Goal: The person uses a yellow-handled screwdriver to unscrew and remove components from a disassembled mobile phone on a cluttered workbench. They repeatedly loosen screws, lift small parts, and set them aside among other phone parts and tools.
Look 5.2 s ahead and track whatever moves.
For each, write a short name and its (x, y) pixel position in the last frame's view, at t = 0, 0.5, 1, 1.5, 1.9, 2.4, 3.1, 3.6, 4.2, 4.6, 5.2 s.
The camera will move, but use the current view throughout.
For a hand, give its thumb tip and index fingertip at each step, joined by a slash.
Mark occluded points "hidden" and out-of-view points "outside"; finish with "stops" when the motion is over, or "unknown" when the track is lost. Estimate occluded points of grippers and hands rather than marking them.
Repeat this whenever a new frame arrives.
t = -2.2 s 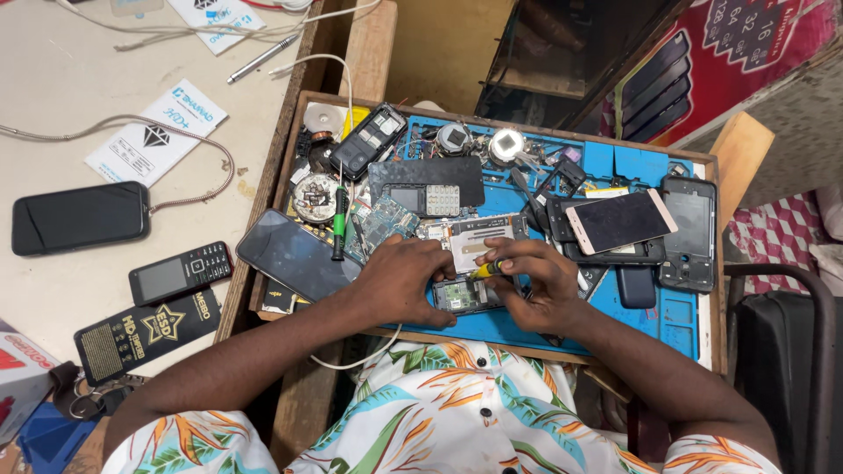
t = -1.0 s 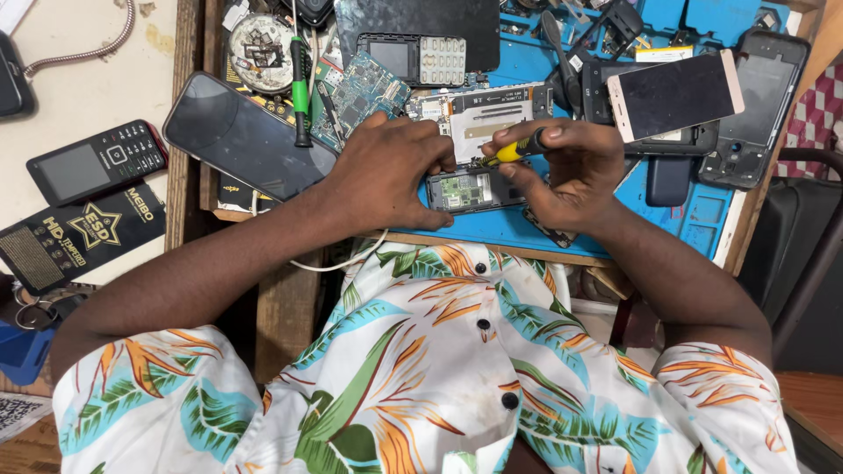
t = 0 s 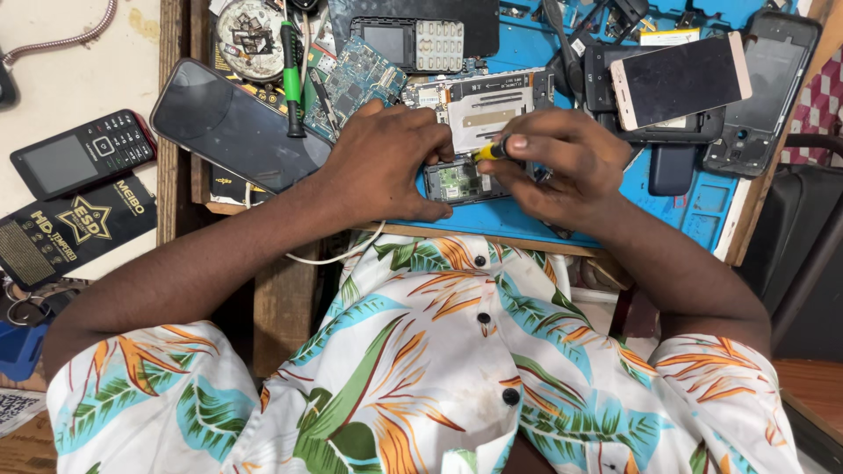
right hand: (482, 163)/(510, 139) (492, 169)/(513, 151) (480, 164)/(515, 140) (496, 166)/(518, 139) (480, 190)/(518, 144) (489, 155)/(510, 132) (490, 161)/(516, 141) (477, 181)/(513, 137) (495, 162)/(516, 133) (485, 163)/(524, 127) (490, 164)/(526, 127)

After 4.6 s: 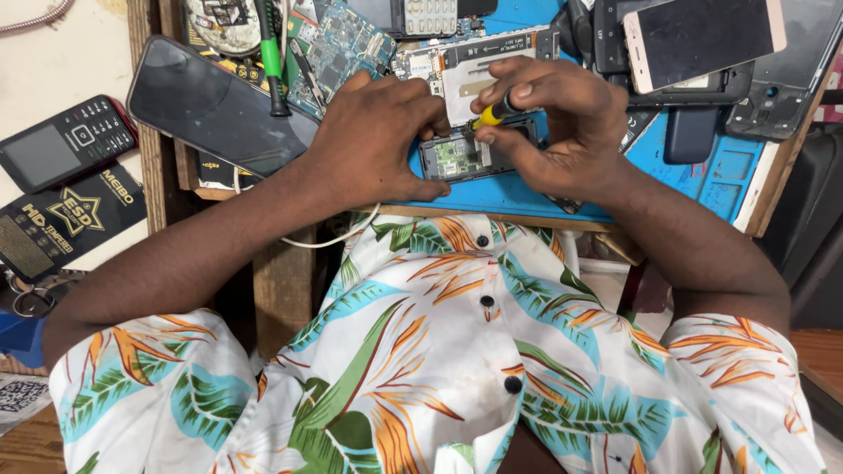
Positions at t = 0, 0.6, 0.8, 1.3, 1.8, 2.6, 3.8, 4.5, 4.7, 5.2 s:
right hand: (482, 137)/(522, 97) (488, 138)/(525, 96) (483, 141)/(519, 99) (477, 140)/(499, 111) (491, 145)/(519, 109) (499, 133)/(516, 117) (477, 133)/(515, 103) (478, 141)/(512, 114) (480, 142)/(519, 114) (482, 136)/(525, 101)

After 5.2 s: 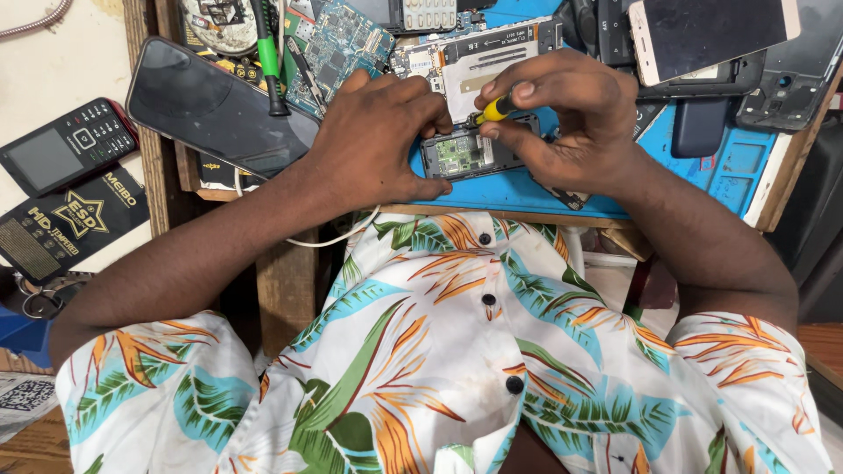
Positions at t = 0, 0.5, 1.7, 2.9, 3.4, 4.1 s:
yellow-handled screwdriver: (497, 109) (525, 99) (524, 70) (522, 62) (516, 105) (495, 131)
right hand: (484, 130)/(527, 94) (515, 130)/(577, 66) (511, 96)/(580, 29) (515, 80)/(580, 30) (505, 132)/(557, 84) (480, 145)/(512, 132)

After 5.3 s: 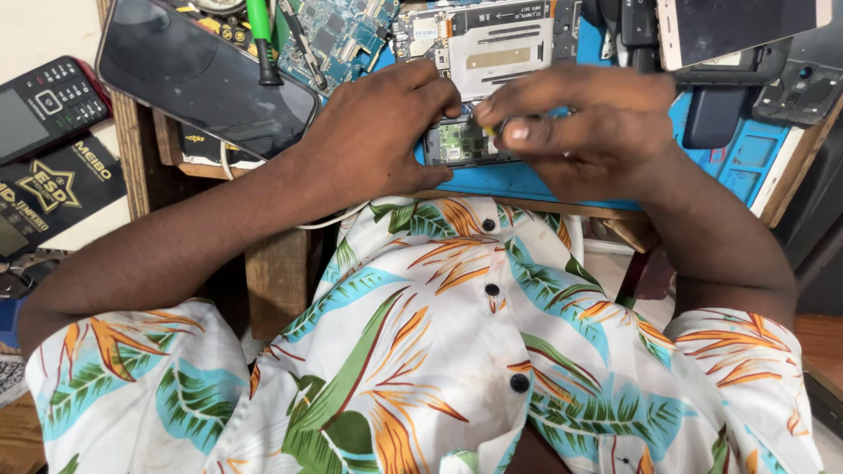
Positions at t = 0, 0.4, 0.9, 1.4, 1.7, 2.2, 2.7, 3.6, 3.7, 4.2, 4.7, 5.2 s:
yellow-handled screwdriver: (495, 129) (493, 120) (496, 109) (492, 114) (495, 112) (491, 123) (481, 121) (486, 115) (492, 109) (486, 120) (488, 132) (501, 111)
right hand: (488, 134)/(505, 128) (490, 141)/(517, 109) (484, 138)/(520, 105) (488, 134)/(514, 103) (497, 140)/(519, 111) (478, 141)/(504, 129) (484, 146)/(492, 135) (475, 132)/(503, 113) (490, 127)/(508, 108) (486, 135)/(507, 124) (494, 146)/(510, 133) (483, 135)/(520, 105)

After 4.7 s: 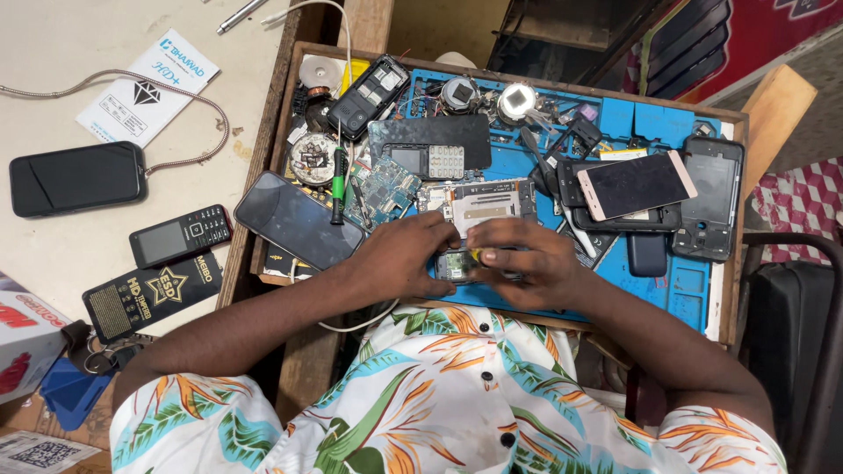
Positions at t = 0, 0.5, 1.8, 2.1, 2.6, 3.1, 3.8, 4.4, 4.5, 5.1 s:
yellow-handled screwdriver: (477, 255) (484, 244) (486, 245) (489, 240) (503, 236) (502, 233) (467, 233) (452, 231) stops
left hand: (448, 292)/(448, 245) (449, 291)/(449, 246) (448, 297)/(448, 249) (450, 296)/(448, 249) (450, 296)/(443, 248) (450, 288)/(449, 244) (452, 290)/(446, 240) (449, 299)/(457, 224) (447, 300)/(457, 227) (449, 298)/(454, 232)
right hand: (483, 268)/(487, 252) (476, 261)/(492, 237) (479, 258)/(498, 237) (484, 255)/(505, 234) (501, 252)/(534, 226) (501, 251)/(540, 219) (468, 250)/(495, 222) (458, 249)/(470, 215) (458, 247)/(472, 212) (453, 248)/(465, 219)

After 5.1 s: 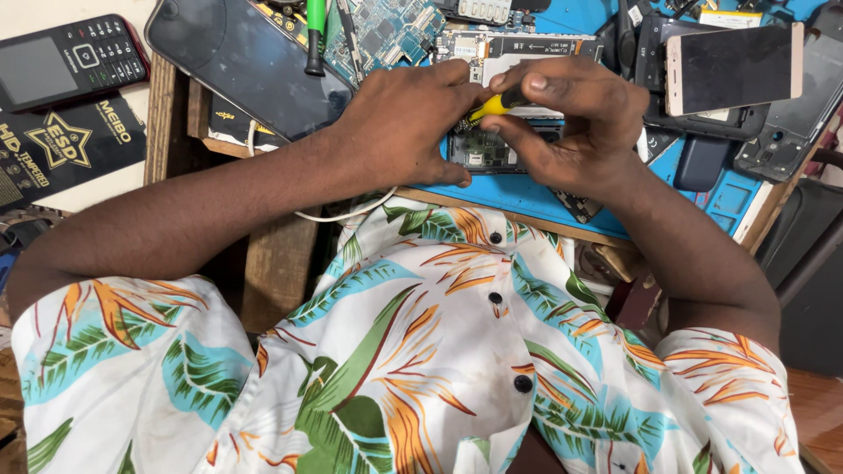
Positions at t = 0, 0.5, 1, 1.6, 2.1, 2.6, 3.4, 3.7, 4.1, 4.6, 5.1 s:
yellow-handled screwdriver: (497, 104) (477, 104) (484, 104) hidden hidden hidden hidden hidden hidden (486, 112) (479, 108)
small opened black phone with green circuit board: (502, 149) (487, 148) (490, 153) (485, 152) (490, 149) (493, 140) (493, 146) (493, 148) (493, 151) (501, 151) (500, 150)
left hand: (460, 187)/(478, 96) (463, 177)/(453, 108) (465, 188)/(451, 114) (465, 178)/(459, 109) (465, 182)/(463, 113) (459, 171)/(460, 114) (461, 184)/(459, 115) (463, 184)/(460, 118) (458, 182)/(456, 106) (448, 181)/(465, 109) (451, 181)/(460, 115)
right hand: (487, 123)/(530, 80) (463, 123)/(484, 86) (482, 127)/(499, 83) (471, 161)/(471, 135) (467, 163)/(476, 135) (475, 162)/(467, 148) (468, 151)/(474, 126) (475, 158)/(477, 133) (492, 135)/(488, 112) (477, 138)/(493, 103) (500, 112)/(495, 93)

